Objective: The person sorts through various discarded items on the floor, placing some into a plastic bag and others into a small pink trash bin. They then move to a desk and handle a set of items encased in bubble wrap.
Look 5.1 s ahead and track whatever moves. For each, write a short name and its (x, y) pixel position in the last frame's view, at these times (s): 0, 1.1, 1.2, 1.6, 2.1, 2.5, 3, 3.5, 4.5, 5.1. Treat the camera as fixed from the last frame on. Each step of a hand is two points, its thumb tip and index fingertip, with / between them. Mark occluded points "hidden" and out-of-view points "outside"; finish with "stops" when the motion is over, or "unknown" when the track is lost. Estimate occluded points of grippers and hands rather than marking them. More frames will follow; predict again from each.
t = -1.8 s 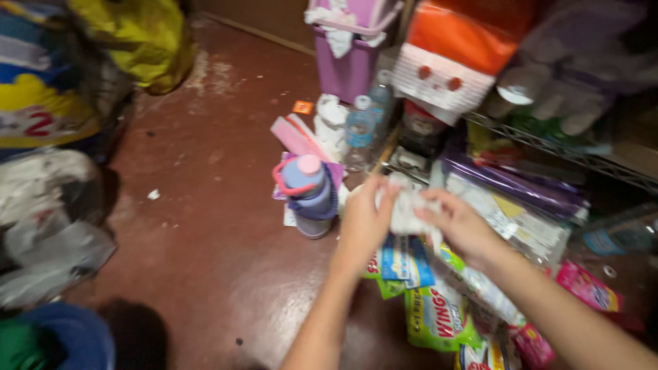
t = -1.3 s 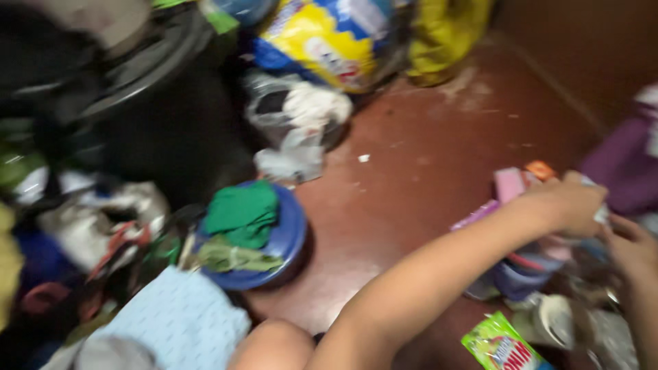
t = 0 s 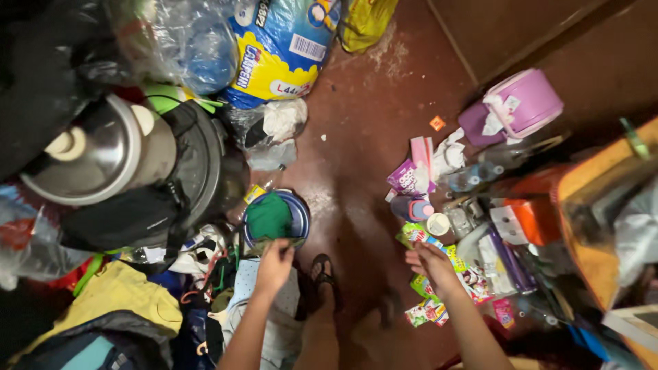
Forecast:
translucent white plastic bag: (271, 155) (282, 145) (292, 139) (382, 99) (396, 102) (374, 120) (433, 118) (426, 133) (431, 139) (426, 117)
left hand: (291, 250)/(286, 244) (302, 150)/(301, 148) (310, 141)/(311, 139) (389, 108)/(394, 91) (367, 112)/(365, 100) (353, 94)/(349, 88) (430, 121)/(437, 103) (438, 91)/(442, 93) (424, 129)/(436, 131) (425, 106)/(435, 108)
right hand: (419, 247)/(414, 246) (377, 134)/(372, 137) (374, 134)/(370, 137) (379, 125)/(384, 124) (417, 118)/(413, 111) (422, 147)/(422, 146) (432, 177)/(447, 161) (437, 167)/(429, 171) (435, 147)/(436, 140) (443, 150)/(447, 144)

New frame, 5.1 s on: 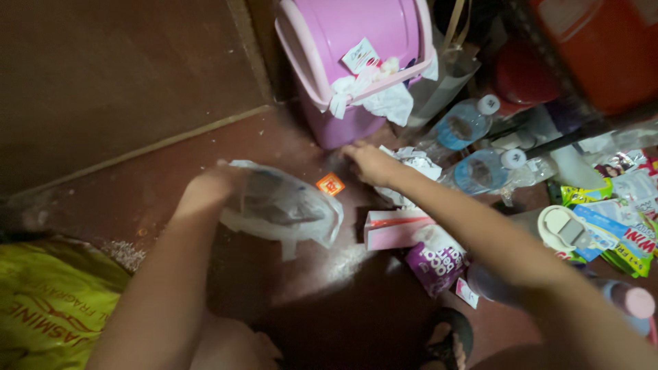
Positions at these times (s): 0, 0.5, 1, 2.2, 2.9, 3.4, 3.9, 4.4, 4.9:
translucent white plastic bag: (280, 208) (282, 214) (308, 215) (325, 218) (312, 228) (325, 206) (332, 214) (346, 220) (329, 221)
small bright orange sachet: (330, 185) (325, 190) (365, 164) (307, 219) (307, 219) hidden hidden hidden hidden
flat pink packet with red stripe: (396, 229) (396, 229) (396, 229) (428, 209) (414, 188) (301, 208) (316, 197) stops
purple acai berry pouch: (437, 262) (437, 262) (437, 262) (438, 251) (347, 216) (333, 218) (319, 220) (324, 209) (342, 202)
left hand: (253, 206)/(255, 175) (258, 222)/(266, 195) (276, 236)/(287, 212) (281, 230)/(290, 192) (288, 252)/(305, 213) (283, 216)/(293, 170) (284, 224)/(312, 164) (293, 215)/(325, 157) (296, 218)/(316, 179)
right hand: (354, 169)/(342, 157) (331, 196)/(325, 177) (362, 162)/(377, 162) (438, 225)/(442, 210) (365, 201)/(366, 197) (331, 217)/(331, 208) (344, 221)/(331, 205) (325, 205)/(324, 196) (372, 191)/(377, 187)

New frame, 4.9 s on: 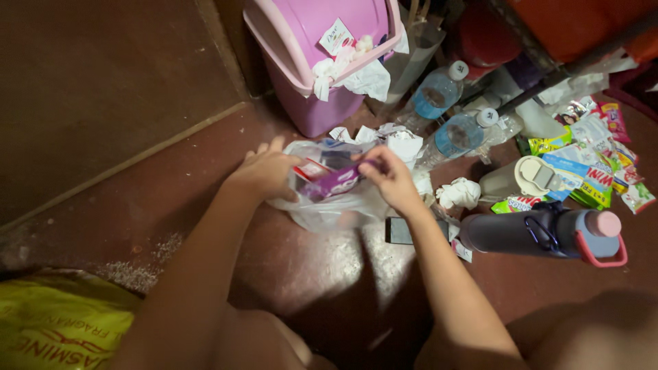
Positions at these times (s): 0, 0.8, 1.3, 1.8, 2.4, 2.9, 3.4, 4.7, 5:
translucent white plastic bag: (329, 195) (316, 207) stops
purple acai berry pouch: (335, 181) (331, 168) (329, 173) (334, 174) (331, 175) (329, 181) (328, 179) (343, 172) (341, 161)
left hand: (291, 206)/(304, 165) (316, 174)/(314, 176) (335, 179)/(332, 180) (337, 171)/(334, 170) (335, 167)/(331, 172) (329, 178)/(326, 180) (334, 173)/(320, 189) (342, 192)/(333, 190) (336, 164)/(327, 171)
right hand: (362, 168)/(366, 163) (354, 161)/(366, 139) (344, 166)/(338, 165) (345, 170)/(336, 167) (343, 174)/(335, 169) (340, 180)/(333, 177) (335, 180)/(332, 175) (370, 169)/(371, 165) (342, 172)/(340, 159)

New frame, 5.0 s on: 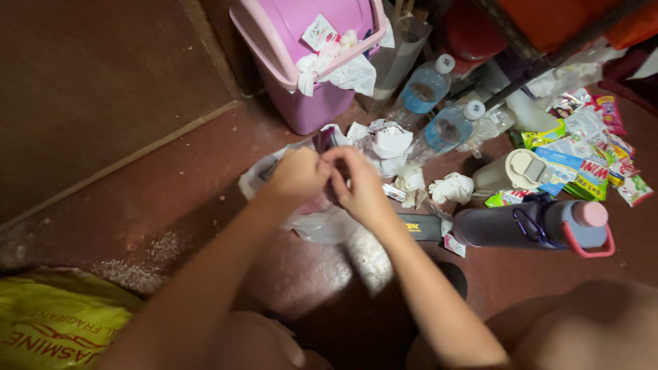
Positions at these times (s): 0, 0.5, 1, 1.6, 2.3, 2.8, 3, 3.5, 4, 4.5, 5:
purple acai berry pouch: (329, 159) (319, 150) (321, 158) (323, 138) (326, 140) (332, 149) (329, 151) (325, 154) (324, 161) (322, 149) (326, 127)
bunch of green wrappers: hidden hidden hidden hidden (361, 126) (363, 133) (358, 142) (364, 133) (341, 156) (329, 148) hidden
left hand: (327, 163)/(318, 169) (312, 157)/(301, 159) (311, 140)/(307, 143) (282, 108)/(295, 114) (301, 124)/(312, 136) (317, 146)/(321, 162) (318, 143)/(319, 164) (313, 140)/(330, 151) (308, 129)/(327, 130) (314, 152)/(311, 165) (265, 91)/(296, 111)
right hand: (331, 170)/(329, 157) (323, 180)/(327, 179) (332, 166)/(332, 159) (329, 160)/(317, 133) (376, 137)/(337, 120) (373, 143)/(343, 123) (387, 142)/(351, 130) (367, 147)/(356, 134) (347, 171)/(336, 150) (360, 153)/(323, 102) (328, 89)/(334, 83)

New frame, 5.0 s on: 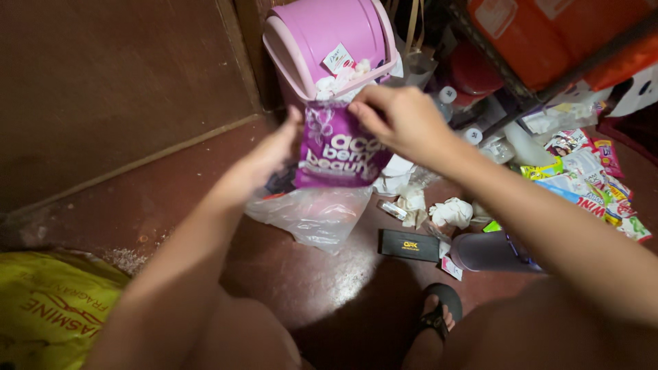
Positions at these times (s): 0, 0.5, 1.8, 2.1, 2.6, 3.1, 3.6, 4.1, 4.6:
translucent white plastic bag: (314, 211) (314, 211) (303, 196) (323, 177) (338, 171) (339, 174) (341, 178) (356, 164) (357, 166)
purple acai berry pouch: (344, 146) (328, 157) hidden (366, 169) stops
stained crumpled tissue with small wrapper: (407, 207) (407, 207) (407, 207) (407, 207) (411, 208) (416, 212) (330, 168) (347, 168) (347, 168)
left hand: (294, 112)/(318, 132) (321, 131)/(317, 126) (307, 155)/(331, 120) (295, 140)/(310, 109) (320, 153)/(329, 138) (317, 159)/(336, 139) (315, 167)/(339, 108) (319, 162)/(335, 107) (322, 168)/(343, 115)
right hand: (350, 113)/(356, 109) (355, 130)/(358, 125) (296, 176)/(295, 167) (363, 178)/(361, 165) (392, 222)/(422, 194) (416, 213)/(417, 208) (314, 190)/(316, 168) (434, 187)/(440, 176) (463, 205)/(468, 204)

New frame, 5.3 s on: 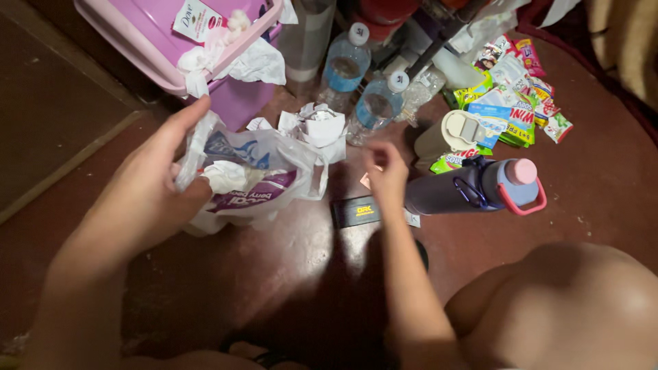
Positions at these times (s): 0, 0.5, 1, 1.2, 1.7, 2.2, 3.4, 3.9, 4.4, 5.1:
translucent white plastic bag: (252, 175) (249, 175) (244, 178) (238, 181) (257, 182) (251, 175) (258, 175) (266, 180) (260, 190) (281, 178)
small clear tube with white cap: hidden hidden (383, 201) (383, 185) (353, 185) (266, 185) stops
black box with gold lettering: (361, 211) (361, 211) (361, 211) (361, 211) (361, 211) (361, 211) (361, 211) (363, 180) (229, 199) (263, 178)
left hand: (207, 187)/(203, 104) (211, 186)/(207, 106) (206, 187)/(202, 107) (203, 191)/(200, 105) (213, 190)/(201, 103) (216, 185)/(212, 98) (225, 192)/(213, 101) (230, 196)/(226, 103) (216, 190)/(215, 96) (248, 171)/(259, 84)
right hand: (367, 159)/(372, 150) (392, 196)/(386, 190) (390, 200)/(384, 193) (383, 182)/(385, 176) (242, 198)/(213, 182) (367, 185)/(391, 172) (354, 176)/(361, 168) (359, 201)/(376, 176) (230, 199)/(225, 161) (351, 188)/(345, 178)

